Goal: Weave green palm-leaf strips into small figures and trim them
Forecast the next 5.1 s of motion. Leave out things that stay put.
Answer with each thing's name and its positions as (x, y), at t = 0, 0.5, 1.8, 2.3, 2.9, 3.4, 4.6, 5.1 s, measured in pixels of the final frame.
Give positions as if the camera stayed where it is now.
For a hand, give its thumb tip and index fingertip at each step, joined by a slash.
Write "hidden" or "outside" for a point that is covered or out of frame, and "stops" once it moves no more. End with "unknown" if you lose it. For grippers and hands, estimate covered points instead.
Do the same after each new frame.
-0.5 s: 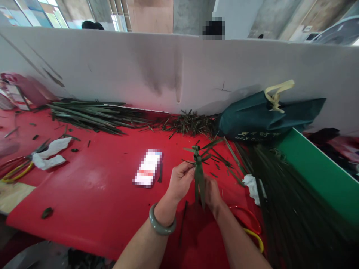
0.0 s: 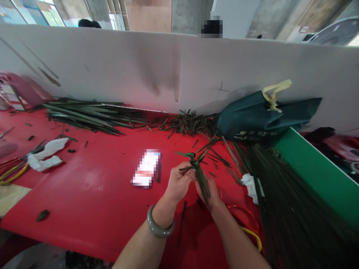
woven palm-leaf figure: (197, 170) (196, 168) (198, 153) (205, 154) (195, 152) (197, 155) (202, 156) (202, 156)
left hand: (196, 170)/(199, 171) (195, 167)/(200, 165) (201, 170)/(201, 166) (197, 167)/(188, 154) (195, 166)/(197, 163) (197, 167)/(198, 165) (200, 168)/(202, 168) (199, 170)/(201, 168)
right hand: (195, 175)/(190, 175) (196, 178)/(191, 177) (200, 173)/(198, 174) (199, 172)/(199, 174) (197, 173)/(193, 169) (198, 174)/(192, 170) (200, 174)/(194, 171) (201, 174)/(196, 173)

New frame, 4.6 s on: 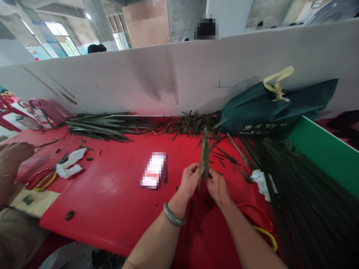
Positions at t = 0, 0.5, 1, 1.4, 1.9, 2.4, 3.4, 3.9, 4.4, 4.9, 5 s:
woven palm-leaf figure: (205, 155) (204, 155) (209, 150) (206, 153) (195, 161) (193, 166) (210, 174) (201, 173) (200, 173) (196, 184) (203, 189)
left hand: (203, 167)/(205, 167) (203, 169)/(205, 167) (202, 169)/(206, 168) (200, 172)/(203, 170) (194, 178)/(196, 177) (194, 184)/(196, 182) (203, 190)/(204, 189) (197, 188)/(199, 195) (197, 188)/(199, 192) (193, 196)/(193, 200) (194, 202)/(196, 208)
right hand: (204, 173)/(199, 170) (205, 173)/(200, 172) (204, 173)/(200, 170) (202, 174)/(196, 174) (196, 180)/(192, 181) (197, 187)/(191, 185) (202, 197)/(197, 199) unknown

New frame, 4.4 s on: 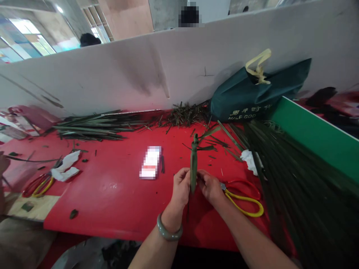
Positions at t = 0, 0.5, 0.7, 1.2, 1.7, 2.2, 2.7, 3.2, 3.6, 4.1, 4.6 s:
woven palm-leaf figure: (194, 158) (191, 167) (196, 170) (188, 164) (188, 152) (194, 156) (189, 157) (191, 157) (193, 159) (184, 157) (185, 155)
short palm-leaf piece: (163, 164) (163, 164) (163, 164) (177, 167) (194, 171) hidden hidden hidden hidden hidden hidden
left hand: (192, 171)/(194, 174) (188, 178)/(189, 182) (189, 182)/(192, 187) (186, 177)/(188, 181) (189, 164)/(191, 168) (193, 160)/(193, 166) (191, 160)/(191, 163) (194, 162)/(194, 166) (192, 161)/(192, 166) (186, 158)/(185, 158) (186, 158)/(186, 159)
right hand: (197, 178)/(191, 175) (196, 164)/(191, 160) (177, 168)/(168, 166) (197, 152)/(191, 149) (192, 173)/(187, 173) (201, 163)/(195, 162) (197, 163)/(194, 171) (200, 161)/(199, 167) (200, 160)/(200, 166) (200, 162)/(198, 173) (195, 170)/(193, 169)

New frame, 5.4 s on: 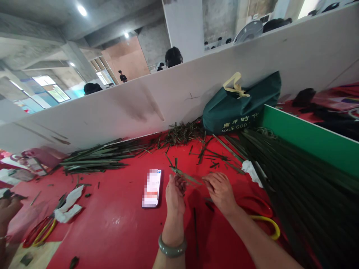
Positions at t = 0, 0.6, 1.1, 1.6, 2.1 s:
red and yellow handled scissors: (256, 214) (256, 214) (256, 214) (256, 214) (238, 211)
left hand: (172, 174)/(180, 175) (180, 176)/(181, 178) stops
right hand: (206, 180)/(202, 180) (204, 181)/(200, 182) (204, 181)/(201, 180) (239, 170)/(229, 165) (236, 211)/(234, 204)

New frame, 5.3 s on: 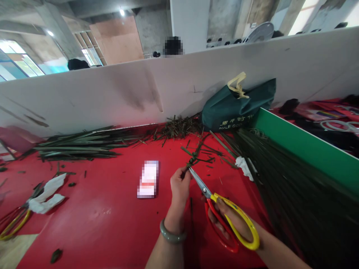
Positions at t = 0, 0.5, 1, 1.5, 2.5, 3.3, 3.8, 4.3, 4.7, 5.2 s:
woven palm-leaf figure: (190, 164) (190, 164) (188, 164) (189, 164) (184, 167) (184, 166) (186, 167) (188, 168) (191, 172) (189, 176)
red and yellow handled scissors: (221, 209) (221, 210) (221, 211) (221, 210) (216, 183) (220, 185) stops
right hand: (218, 211)/(211, 221) (214, 199)/(212, 211) (216, 201)/(212, 219) (215, 199)/(208, 211) (218, 185)/(216, 179) (192, 193)/(189, 192) (194, 192)/(190, 192) (198, 185)/(195, 187) (198, 185)/(193, 186) (196, 192)/(188, 190)

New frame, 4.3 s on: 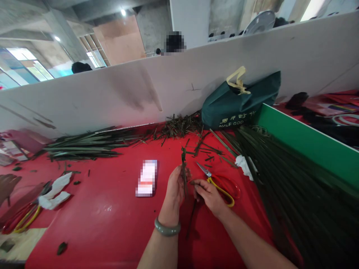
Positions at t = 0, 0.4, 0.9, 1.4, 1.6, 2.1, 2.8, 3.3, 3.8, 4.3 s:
woven palm-leaf figure: (184, 167) (187, 171) (185, 176) (189, 175) (193, 175) (192, 177) (191, 177) (185, 175) (192, 172) (180, 175)
left hand: (180, 167)/(185, 165) (183, 168)/(183, 167) (182, 168)/(182, 171) (187, 171)/(188, 171) (193, 174)/(194, 174) (191, 172)/(193, 173) (190, 171)/(189, 173) (181, 168)/(185, 171) (190, 172)/(191, 168) (183, 170)/(184, 171)
right hand: (194, 185)/(191, 187) (193, 185)/(189, 185) (192, 191)/(184, 189) (202, 178)/(198, 183) (199, 182)/(201, 187) (196, 185)/(201, 191) (195, 185)/(201, 193) (193, 190)/(189, 194) (194, 182)/(189, 188) (195, 189)/(189, 186)

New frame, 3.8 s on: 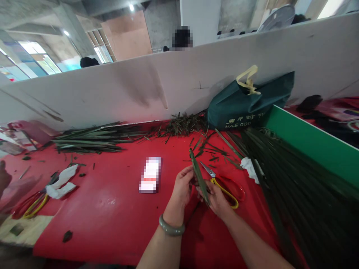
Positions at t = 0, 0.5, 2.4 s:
woven palm-leaf figure: (197, 171) (185, 173) (197, 165)
left hand: (195, 171)/(196, 167) (187, 169)/(189, 170) (201, 173)/(202, 175)
right hand: (198, 182)/(193, 187) (198, 188)/(193, 185) (202, 181)/(200, 187)

